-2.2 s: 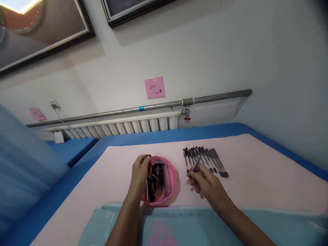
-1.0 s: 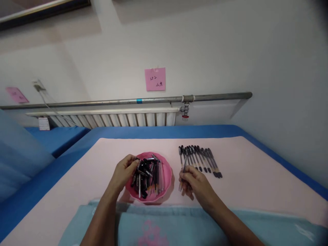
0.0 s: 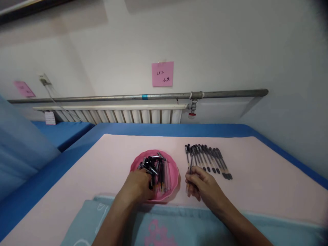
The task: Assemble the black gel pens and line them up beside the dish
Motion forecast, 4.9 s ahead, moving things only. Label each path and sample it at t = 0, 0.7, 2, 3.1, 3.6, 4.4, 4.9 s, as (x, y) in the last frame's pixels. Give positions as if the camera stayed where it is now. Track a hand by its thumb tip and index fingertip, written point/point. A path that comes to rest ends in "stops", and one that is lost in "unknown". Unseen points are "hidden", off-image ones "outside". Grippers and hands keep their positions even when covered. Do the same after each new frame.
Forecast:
black gel pen: (190, 172) (190, 173) (175, 188) (180, 182) stops
black rubber pen grip: hidden (149, 176) (171, 180) (176, 170) stops
left hand: (150, 189)/(150, 189) (153, 178)/(154, 181) (173, 175)/(170, 184) (142, 188)/(149, 187) (157, 177)/(158, 180) (150, 167)/(152, 167) (146, 178)/(149, 181)
right hand: (186, 174)/(190, 179) (187, 174)/(192, 180) (174, 191)/(176, 200) (179, 183)/(179, 189) (179, 182)/(181, 189) (179, 183)/(180, 189) (178, 183)/(178, 189)

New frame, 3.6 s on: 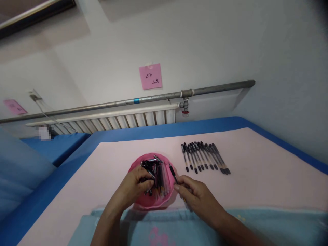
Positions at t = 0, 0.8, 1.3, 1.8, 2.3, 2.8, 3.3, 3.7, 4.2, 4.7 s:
black gel pen: (178, 184) (178, 185) (178, 186) (177, 185) (187, 176) (193, 174) (194, 174) (193, 174) (189, 174) (187, 174)
black rubber pen grip: (172, 172) (172, 172) (172, 173) (172, 173) (192, 169) (207, 173) (208, 174) (206, 173) (205, 170) (203, 169)
black pen end plug: hidden hidden hidden hidden (158, 173) (167, 175) (170, 176) (170, 177) stops
left hand: (153, 182)/(155, 185) (146, 172)/(148, 172) (144, 184)/(146, 187) (147, 184)/(149, 184) (161, 175)/(159, 173) (167, 171)/(161, 173) (170, 172)/(164, 174) (172, 174)/(168, 179) (170, 170)/(170, 183) (172, 172)/(168, 182)
right hand: (175, 185)/(178, 191) (175, 186)/(178, 192) (175, 186)/(175, 192) (174, 186)/(176, 192) (179, 178)/(181, 183) (186, 172)/(185, 173) (186, 174)/(184, 173) (186, 173)/(183, 172) (186, 171)/(186, 172) (186, 170)/(186, 173)

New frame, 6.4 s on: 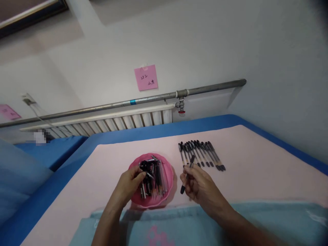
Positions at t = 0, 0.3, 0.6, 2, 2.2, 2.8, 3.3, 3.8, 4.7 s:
black gel pen: (187, 175) (186, 175) (184, 178) (183, 182) (183, 182) (177, 192) (171, 197) (172, 193) (169, 182)
black rubber pen grip: (192, 161) (189, 160) (186, 161) (178, 164) (177, 164) (169, 175) (162, 185) (164, 179) (159, 173)
black pen end plug: (182, 190) (183, 192) (182, 195) (189, 204) (189, 205) (188, 217) (187, 227) (187, 223) hidden
silver pen tip cone: hidden hidden hidden hidden hidden (148, 174) (156, 173) (160, 172) hidden
left hand: (145, 172)/(144, 177) (143, 193)/(145, 194) (144, 194)/(149, 193) (141, 180)/(146, 179) unknown
right hand: (184, 165)/(186, 175) (182, 167)/(186, 177) (180, 170)/(184, 180) (177, 174)/(185, 186) (176, 175)/(185, 186) (170, 188)/(180, 196) (167, 199)/(175, 208) (169, 194)/(175, 203) (172, 187)/(173, 191)

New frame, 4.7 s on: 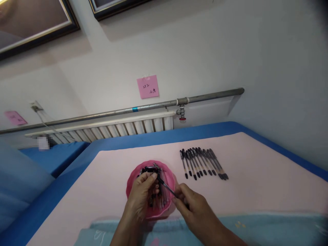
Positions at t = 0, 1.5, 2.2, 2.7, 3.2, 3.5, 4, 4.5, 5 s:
black gel pen: (171, 191) (171, 192) (176, 186) (179, 187) (179, 188) stops
black rubber pen grip: (161, 181) (163, 183) (169, 172) (177, 170) (175, 171) (174, 172) stops
black pen end plug: hidden hidden (188, 208) (184, 210) (184, 211) stops
silver pen tip cone: hidden hidden (166, 164) (175, 162) (174, 164) (172, 165) stops
left hand: (158, 173)/(155, 178) (160, 175)/(158, 180) (142, 172)/(142, 174) (144, 184)/(150, 182) (144, 188)/(147, 187) (152, 181)/(151, 179) (141, 180)/(143, 179) (137, 176)/(141, 173) (144, 186)/(150, 179)
right hand: (174, 197)/(175, 200) (173, 196)/(177, 204) (176, 187)/(178, 193) (177, 186)/(184, 194) (177, 188)/(183, 195) (177, 189)/(182, 196) stops

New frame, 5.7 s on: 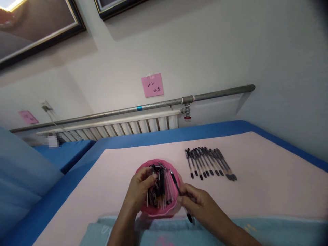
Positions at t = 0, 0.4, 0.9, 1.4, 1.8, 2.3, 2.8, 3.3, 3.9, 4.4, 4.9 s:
black gel pen: (180, 195) (173, 202) (177, 194) (233, 161) (220, 159) (227, 164) stops
black rubber pen grip: (174, 179) (166, 190) hidden hidden hidden hidden hidden hidden hidden hidden hidden
black pen end plug: (190, 218) (192, 232) (191, 222) hidden hidden hidden hidden hidden hidden hidden hidden
silver pen tip cone: (171, 172) (162, 184) hidden hidden hidden hidden hidden hidden hidden hidden hidden
black and clear pen cap: (154, 171) (155, 174) (165, 171) (228, 151) hidden hidden hidden hidden hidden hidden hidden
clear pen barrel: hidden hidden hidden hidden hidden hidden hidden hidden (169, 185) (169, 184) (170, 173)
left hand: (157, 174)/(157, 170) (157, 172)/(156, 171) (170, 180)/(167, 181) (166, 179)/(166, 177) (144, 169)/(144, 173) (156, 179)/(154, 180) (159, 185)/(158, 187) (156, 180)/(157, 183) (161, 177)/(162, 180) (161, 176)/(161, 179) (159, 170)/(159, 174)
right hand: (179, 197)/(183, 201) (175, 209)/(178, 214) (179, 199)/(181, 202) (235, 162)/(231, 164) (217, 163)/(213, 163) (190, 189)/(187, 194) (191, 190)/(188, 195) (190, 189)/(187, 194) (176, 191)/(173, 191) (168, 195)/(171, 199) (177, 182)/(171, 182)

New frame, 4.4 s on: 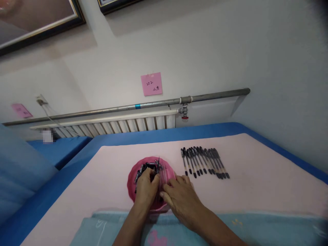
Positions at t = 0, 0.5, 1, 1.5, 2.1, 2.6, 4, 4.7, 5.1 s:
black ink refill: (157, 171) (152, 165) (139, 163) (138, 162) (138, 161) (156, 163) (185, 172) (196, 178) (197, 178)
clear pen barrel: (164, 180) (166, 171) (163, 180) (163, 181) (165, 182) (167, 182) (183, 175) (192, 179) (193, 178)
black pen end plug: hidden hidden hidden hidden hidden hidden (161, 182) (168, 181) (170, 181)
left hand: (156, 173)/(157, 176) (155, 167)/(155, 172) (141, 162)/(138, 163) (139, 161)/(137, 162) (140, 162)/(138, 162) (157, 167)/(158, 164) (165, 184)/(164, 181) (170, 180)/(165, 180) (170, 180)/(166, 181)
right hand: (163, 191)/(165, 195) (172, 179)/(166, 179) (168, 184)/(166, 184) (168, 185)/(166, 186) (169, 187)/(166, 188) (168, 187)/(166, 187) (178, 184)/(177, 179) (181, 179)/(180, 178) (179, 180)/(180, 179)

